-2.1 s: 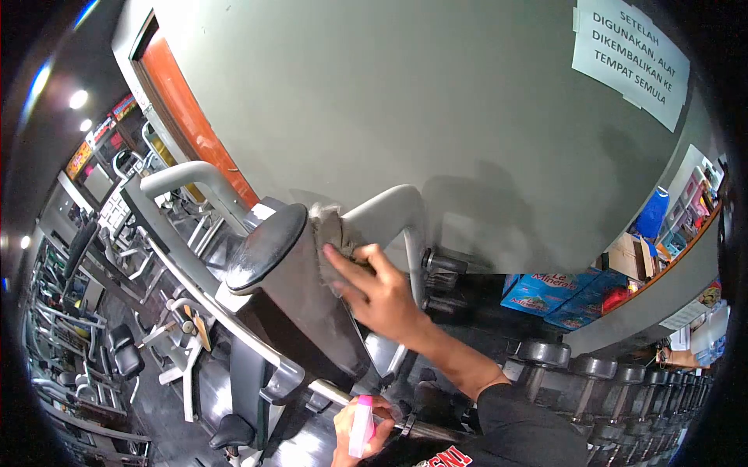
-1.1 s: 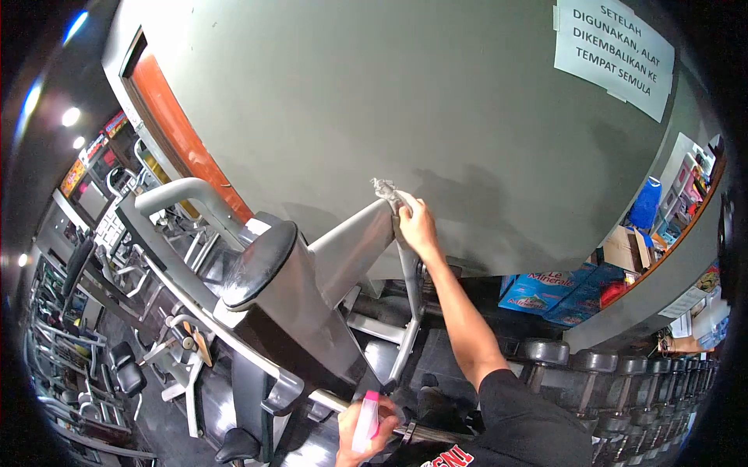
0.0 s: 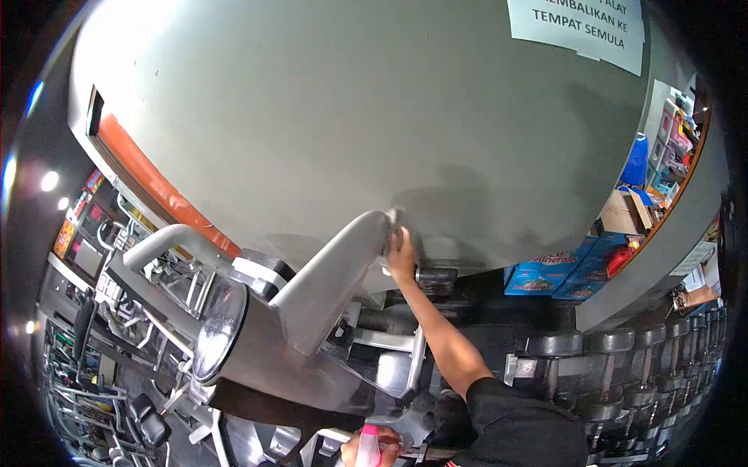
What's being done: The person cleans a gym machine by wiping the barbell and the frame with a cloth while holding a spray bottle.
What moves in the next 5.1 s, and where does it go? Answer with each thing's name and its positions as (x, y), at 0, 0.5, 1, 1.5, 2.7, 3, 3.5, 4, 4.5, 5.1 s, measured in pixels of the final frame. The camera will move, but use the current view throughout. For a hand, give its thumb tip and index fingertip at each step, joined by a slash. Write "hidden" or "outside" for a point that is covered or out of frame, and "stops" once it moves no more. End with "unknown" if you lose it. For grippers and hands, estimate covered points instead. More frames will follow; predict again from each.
gray cloth: (393, 226) (395, 242) (378, 272) (345, 331) (355, 390) (275, 332) (330, 344) (345, 346) (315, 386) (314, 414)
spray bottle with pink nozzle: (369, 447) (370, 447) (362, 459) outside outside outside outside outside outside outside
left hand: (395, 440)/(392, 434) (397, 437)/(393, 431) (390, 450)/(385, 444) outside/(361, 457) outside outside outside outside outside outside
right hand: (392, 234)/(399, 224) (391, 253)/(396, 242) (378, 261)/(374, 255) (341, 343)/(346, 324) (357, 399)/(354, 395) (285, 358)/(273, 339) (333, 358)/(326, 333) (346, 363)/(339, 341) (329, 399)/(311, 396) (339, 408)/(321, 415)

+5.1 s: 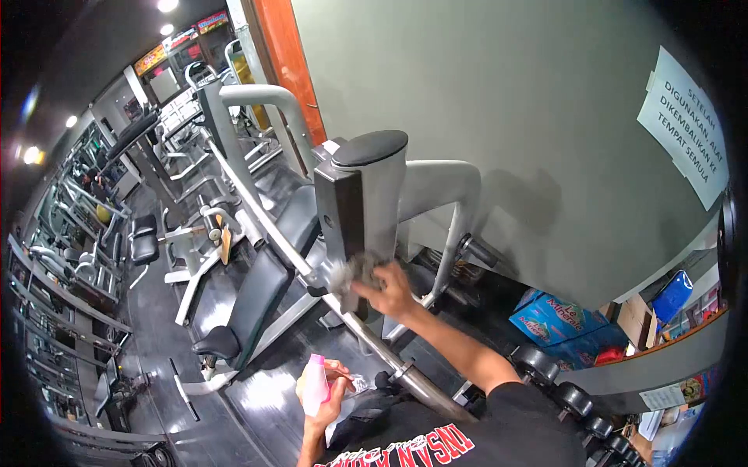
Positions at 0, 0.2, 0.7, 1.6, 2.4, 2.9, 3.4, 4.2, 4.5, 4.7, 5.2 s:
gray cloth: (352, 278) (359, 296) (374, 303) (388, 273) (381, 264) (394, 286) (391, 300) (393, 312) (392, 274) (374, 242) (400, 299)
spray bottle with pink nozzle: (317, 385) (319, 394) (301, 390) (306, 376) (322, 381) (335, 383) (343, 386) (336, 386) (323, 387) (315, 387) (304, 402)
left hand: (342, 375)/(334, 363) (344, 383)/(335, 371) (327, 383)/(318, 370) (330, 371)/(325, 359) (346, 378)/(341, 366) (357, 378)/(351, 367) (363, 381)/(360, 369) (360, 380)/(355, 370) (349, 382)/(342, 370) (339, 381)/(330, 370) (325, 393)/(318, 384)
right hand: (373, 285)/(359, 281) (373, 294)/(364, 290) (381, 310)/(379, 300) (399, 273)/(396, 261) (387, 268)/(390, 260) (387, 299)/(397, 268) (395, 281)/(391, 277) (391, 296)/(389, 293) (391, 281)/(399, 254) (375, 258)/(369, 244) (409, 316)/(401, 304)

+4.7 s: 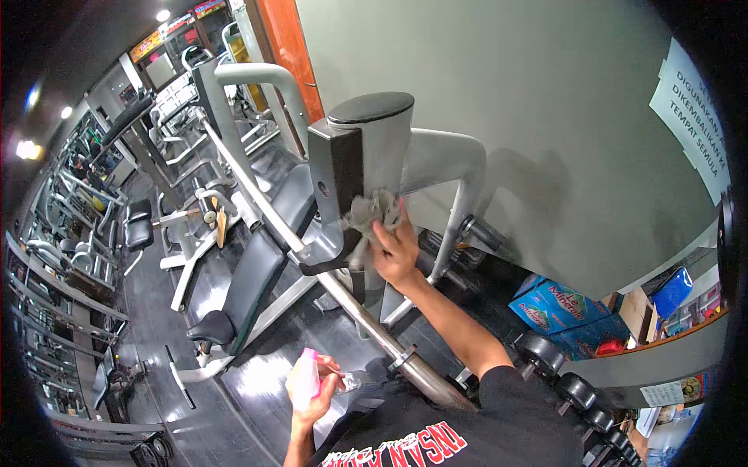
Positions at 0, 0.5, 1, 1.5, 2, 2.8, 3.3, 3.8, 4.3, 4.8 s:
gray cloth: (374, 217) (400, 282) (432, 294) (313, 366) (355, 377) (398, 284) (398, 289) (397, 286) (362, 322) (357, 313)
spray bottle with pink nozzle: (309, 377) (297, 394) (281, 391) (247, 396) (266, 385) (275, 370) (275, 371) (269, 371) (275, 376) (279, 378)
left hand: (335, 371)/(326, 358) (319, 384)/(312, 373) (302, 389)/(297, 377) (264, 399)/(260, 385) (282, 389)/(282, 380) (292, 372)/(292, 364) (294, 373)/(294, 368) (286, 374)/(287, 368) (291, 378)/(289, 373) (294, 381)/(294, 373)
right hand: (375, 235)/(369, 219) (409, 299)/(401, 287) (445, 264)/(427, 262) (321, 355)/(316, 339) (373, 371)/(357, 361) (386, 292)/(388, 287) (394, 285)/(393, 286) (394, 284)/(392, 282) (372, 304)/(380, 299) (360, 312)/(371, 304)

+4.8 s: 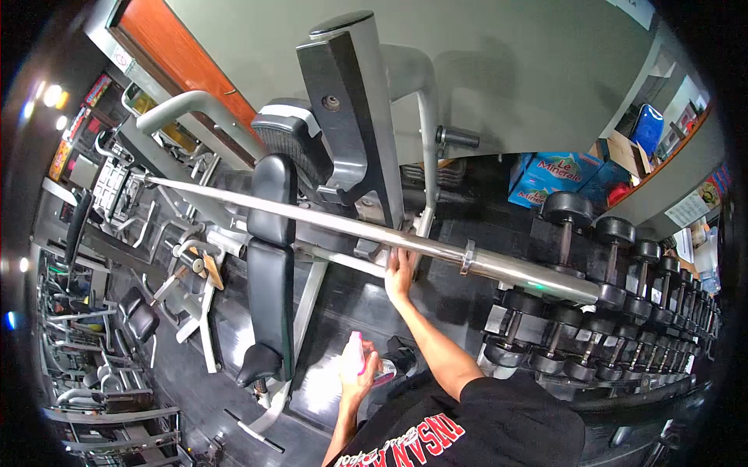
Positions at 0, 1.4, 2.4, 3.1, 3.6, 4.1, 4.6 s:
gray cloth: (392, 253) (411, 276) (409, 205) (407, 265) (408, 280) (409, 274) (392, 261)
spray bottle with pink nozzle: (356, 356) (357, 354) (375, 346) (366, 372) (351, 379) (339, 375) (328, 374)
left hand: (374, 350)/(368, 342) (377, 345)/(371, 334) (395, 338)/(392, 334) (385, 372)/(383, 363) (366, 376)/(368, 374) (356, 371)/(358, 370) (346, 371)/(346, 368)
right hand: (394, 251)/(400, 238) (405, 256)/(410, 248) (411, 211)/(406, 194) (408, 245)/(410, 234) (407, 278)/(412, 266) (400, 284)/(412, 270) (388, 274)/(385, 262)

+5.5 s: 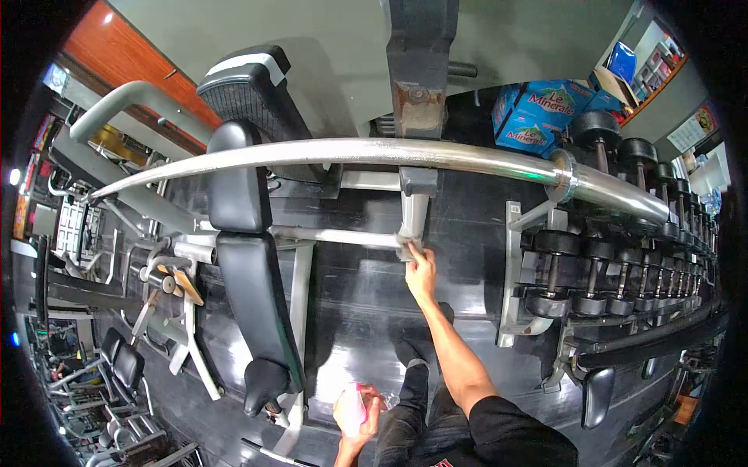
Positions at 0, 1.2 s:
spray bottle with pink nozzle: (355, 409) (361, 450)
left hand: (375, 396)/(371, 387) (390, 428)/(382, 423)

